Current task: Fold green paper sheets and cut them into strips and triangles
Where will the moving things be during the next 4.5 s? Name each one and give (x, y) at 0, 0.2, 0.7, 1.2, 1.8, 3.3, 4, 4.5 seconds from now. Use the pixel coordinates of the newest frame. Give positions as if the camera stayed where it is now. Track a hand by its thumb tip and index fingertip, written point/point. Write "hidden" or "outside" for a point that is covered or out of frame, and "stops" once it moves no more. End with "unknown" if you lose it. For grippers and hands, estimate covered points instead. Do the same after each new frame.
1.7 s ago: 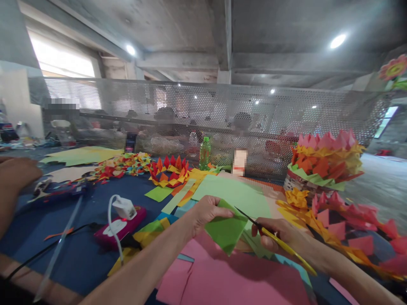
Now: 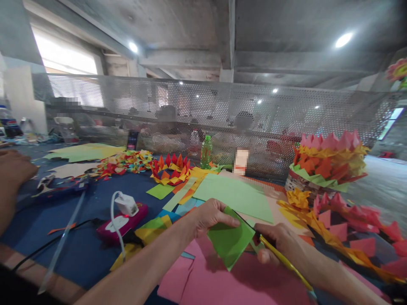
yellow and red scissors: (270, 248) (269, 249) (269, 251) (270, 252) (271, 250) (279, 229) (272, 228) (273, 234)
bright green paper square: (231, 240) (232, 243) (234, 247) (234, 250) (234, 252) (244, 230) (231, 205) (232, 203)
left hand: (244, 228)/(243, 222) (244, 230)/(244, 223) (246, 236)/(248, 227) (247, 239)/(251, 229) (248, 239)/(251, 232) (253, 225)/(254, 221) (237, 199)/(236, 196) (237, 197)/(237, 194)
right hand: (253, 255)/(264, 252) (253, 257)/(264, 253) (252, 259)/(261, 254) (251, 256)/(266, 257) (252, 253)/(268, 258) (257, 218)/(261, 226) (259, 217)/(256, 226) (254, 226)/(256, 236)

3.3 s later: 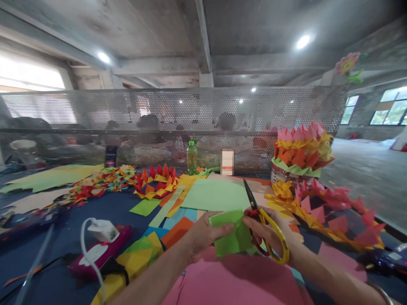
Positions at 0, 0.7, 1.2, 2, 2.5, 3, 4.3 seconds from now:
yellow and red scissors: (263, 225) (257, 226) (258, 232) stops
bright green paper square: (230, 233) (216, 210) (216, 208) (216, 208) (216, 208) (216, 208) (221, 216)
left hand: (238, 227)/(240, 222) (220, 203)/(221, 199) (219, 202)/(221, 198) (218, 201)/(219, 200) (218, 201)/(219, 197) (217, 201)/(218, 198) (224, 207)/(226, 204)
right hand: (241, 219)/(247, 225) (244, 217)/(243, 226) (239, 228)/(244, 236) (238, 232)/(245, 239) (237, 231)/(246, 240) (238, 230)/(249, 244) (242, 231)/(247, 241)

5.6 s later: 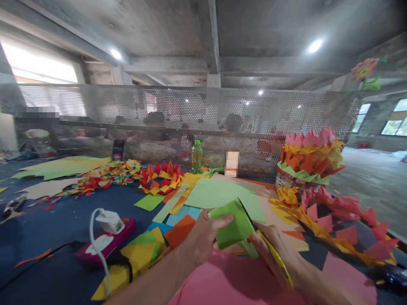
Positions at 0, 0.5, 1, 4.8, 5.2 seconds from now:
yellow and red scissors: (263, 240) (263, 239) (263, 239) (287, 233) (287, 233)
bright green paper square: (232, 224) (233, 224) (232, 224) (219, 205) (216, 206)
left hand: (237, 216)/(239, 212) (237, 215)/(236, 212) (237, 216)/(237, 213) (220, 199)/(222, 198) (220, 201)/(218, 193)
right hand: (247, 234)/(251, 246) (248, 230)/(251, 246) (249, 232)/(252, 248) (213, 197)/(214, 196) (248, 250)/(242, 247)

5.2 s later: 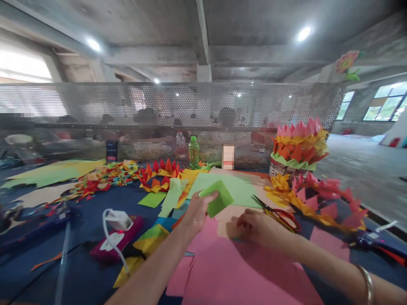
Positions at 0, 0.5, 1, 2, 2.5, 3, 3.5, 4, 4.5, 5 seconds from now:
bright green paper square: (218, 197) (216, 196) (226, 207) (237, 201) (237, 206) (238, 208) (240, 225) (247, 265) (236, 229) (196, 200)
stack of pale green paper squares: hidden hidden hidden (219, 198) (219, 197) (222, 198) (201, 178) (201, 177) (204, 187) (260, 248)
left hand: (221, 193)/(218, 185) (219, 192)/(218, 185) (231, 202)/(231, 203) (226, 198)/(217, 205) (227, 198)/(222, 200) (229, 200)/(225, 202) (201, 183)/(200, 181) (200, 182)/(201, 179) (209, 190)/(210, 188) (250, 262)/(260, 254)
right hand: (248, 232)/(242, 230) (252, 229)/(231, 229) (237, 208)/(241, 218) (244, 204)/(253, 212) (242, 207)/(242, 206) (245, 209)/(241, 204) (247, 223)/(235, 208) (256, 251)/(232, 235) (243, 225)/(249, 233) (203, 198)/(214, 201)

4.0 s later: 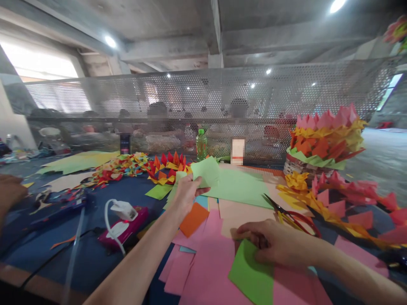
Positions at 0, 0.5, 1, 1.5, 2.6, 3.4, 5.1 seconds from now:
bright green paper square: (252, 273) (240, 233) (197, 196) (151, 241) stops
stack of pale green paper squares: (205, 172) (207, 183) (265, 255) hidden (267, 255) (268, 255) (247, 209)
large pale green paper sheet: (237, 186) (237, 186) (237, 186) (237, 186) (233, 179) (232, 183) hidden
left hand: (205, 177)/(205, 174) (214, 186)/(215, 183) (256, 269)/(268, 261) unknown
right hand: (263, 258)/(237, 237) (249, 229)/(256, 238) (207, 194)/(219, 198) (177, 210)/(183, 215) (244, 188)/(249, 193) (249, 197)/(258, 201) unknown

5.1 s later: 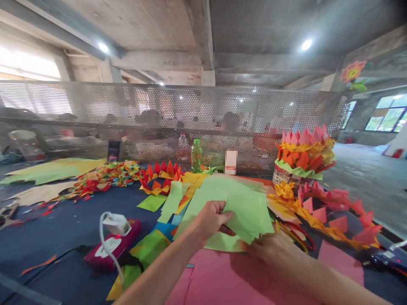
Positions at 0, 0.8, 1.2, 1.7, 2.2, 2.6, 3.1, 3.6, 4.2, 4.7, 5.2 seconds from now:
stack of pale green paper squares: (248, 217) (238, 217) (226, 211) (222, 184) (225, 184) stops
single pale green paper square: hidden (248, 233) (253, 247) (248, 260) (247, 260) (250, 260) (274, 199) (267, 202) (258, 234) (258, 250) (257, 250)
large pale green paper sheet: hidden (245, 213) (245, 213) (245, 213) (245, 213) (238, 220) (264, 221) (267, 236) (248, 233) stops
left hand: (243, 216)/(244, 217) (241, 219)/(240, 223) (222, 207)/(220, 209) (220, 181)/(216, 182) unknown

